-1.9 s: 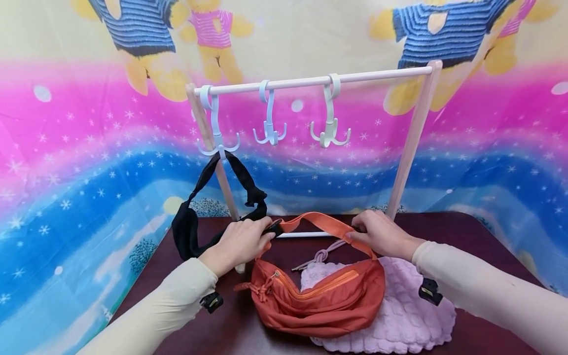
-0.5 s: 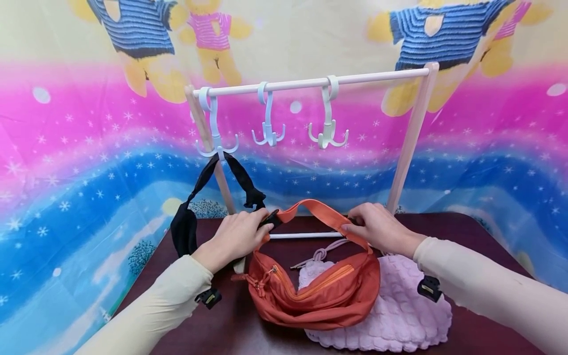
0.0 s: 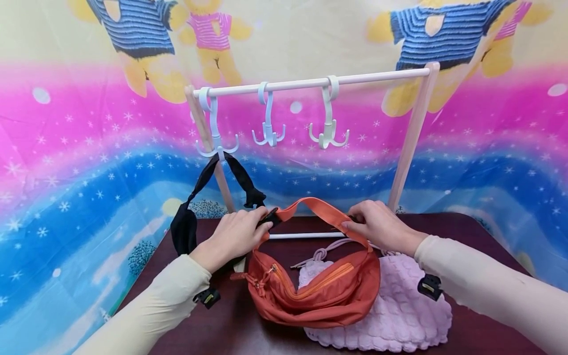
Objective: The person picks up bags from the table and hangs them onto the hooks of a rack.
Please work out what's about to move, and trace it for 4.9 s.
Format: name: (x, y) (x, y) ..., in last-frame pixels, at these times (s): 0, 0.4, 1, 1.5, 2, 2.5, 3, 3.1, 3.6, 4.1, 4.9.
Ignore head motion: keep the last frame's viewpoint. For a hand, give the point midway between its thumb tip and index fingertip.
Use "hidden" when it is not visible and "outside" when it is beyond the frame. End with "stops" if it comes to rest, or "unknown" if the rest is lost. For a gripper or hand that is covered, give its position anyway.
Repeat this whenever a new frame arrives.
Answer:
orange waist bag: (313, 292) (313, 290) (312, 284) (309, 279) (306, 272) (305, 270) (303, 260) (303, 262) (301, 257) (298, 255) (295, 252)
left hand: (272, 225) (272, 222) (271, 217) (269, 214) (268, 211) (267, 207) (267, 205) (266, 204) (263, 203) (262, 198) (259, 192)
right hand: (347, 226) (347, 226) (347, 220) (346, 217) (343, 214) (341, 210) (341, 209) (340, 208) (338, 205) (336, 201) (334, 195)

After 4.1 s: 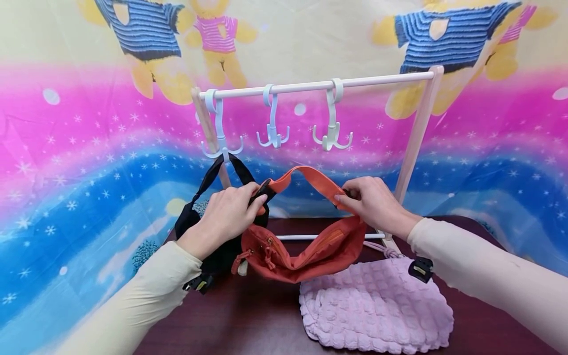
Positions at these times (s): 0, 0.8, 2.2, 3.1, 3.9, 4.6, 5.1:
orange waist bag: (302, 256) (299, 253) (296, 249) (290, 245) (285, 242) stops
left hand: (266, 198) (263, 193) (258, 188) (253, 180) (250, 172) stops
right hand: (339, 202) (337, 196) (333, 190) (327, 181) (321, 173) (317, 171) (316, 173)

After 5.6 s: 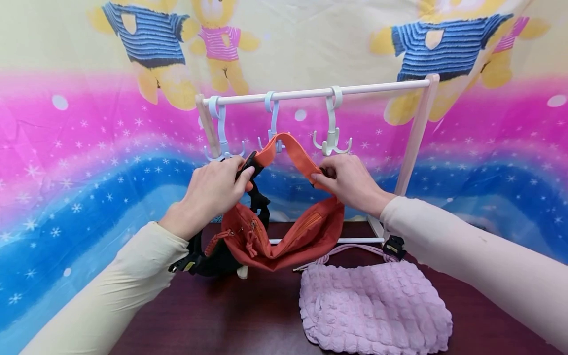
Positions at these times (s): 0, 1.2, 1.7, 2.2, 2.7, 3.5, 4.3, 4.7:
left hand: (252, 175) (253, 181) (256, 181) (257, 183) (257, 184) (258, 187) (261, 189) (262, 190)
right hand: (315, 179) (311, 187) (310, 190) (310, 190) (310, 190) (305, 192) stops

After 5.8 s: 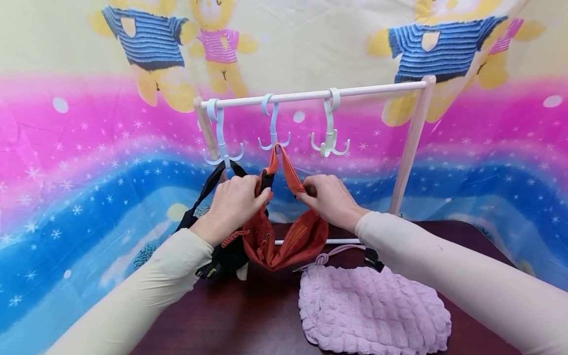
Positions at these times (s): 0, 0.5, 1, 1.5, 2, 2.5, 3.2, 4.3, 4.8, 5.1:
orange waist bag: (284, 240) (286, 238) (286, 238) (286, 238) (287, 237) (289, 235) (288, 232) (288, 230) (284, 220) (283, 218)
right hand: (300, 197) (300, 195) (301, 194) (303, 193) (303, 193) (306, 192) (309, 191) (312, 192) (311, 200) (312, 206)

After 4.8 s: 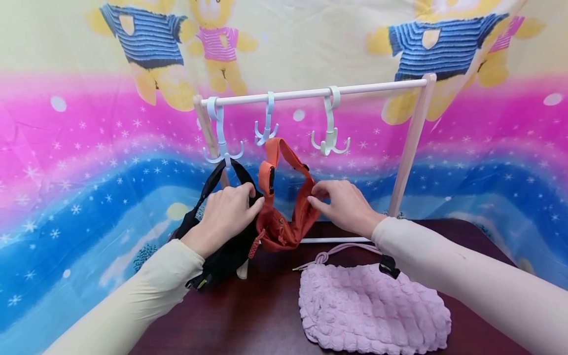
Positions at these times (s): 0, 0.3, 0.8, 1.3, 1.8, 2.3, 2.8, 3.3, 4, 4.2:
left hand: (260, 199) (262, 201) (264, 206) (265, 213) (271, 224) (280, 232) (285, 238) (288, 243) (300, 254) (303, 255)
right hand: (312, 199) (312, 205) (318, 212) (324, 217) (334, 225) (341, 232) (344, 237) (347, 243) (353, 254) (355, 256)

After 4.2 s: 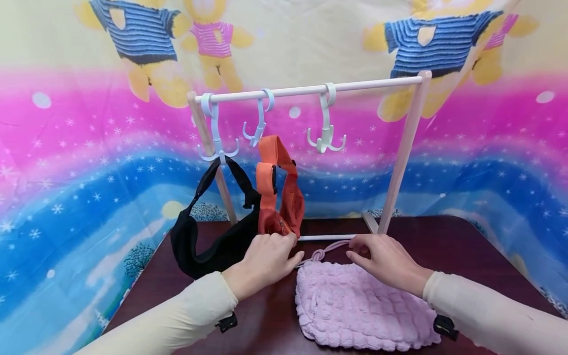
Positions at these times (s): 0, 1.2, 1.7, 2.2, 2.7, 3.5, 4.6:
left hand: (300, 253) (313, 255) (314, 258) (316, 257) (317, 262) (316, 265) (320, 262)
right hand: (351, 253) (366, 248) (377, 247) (383, 248) (391, 252) (398, 261) (389, 256)

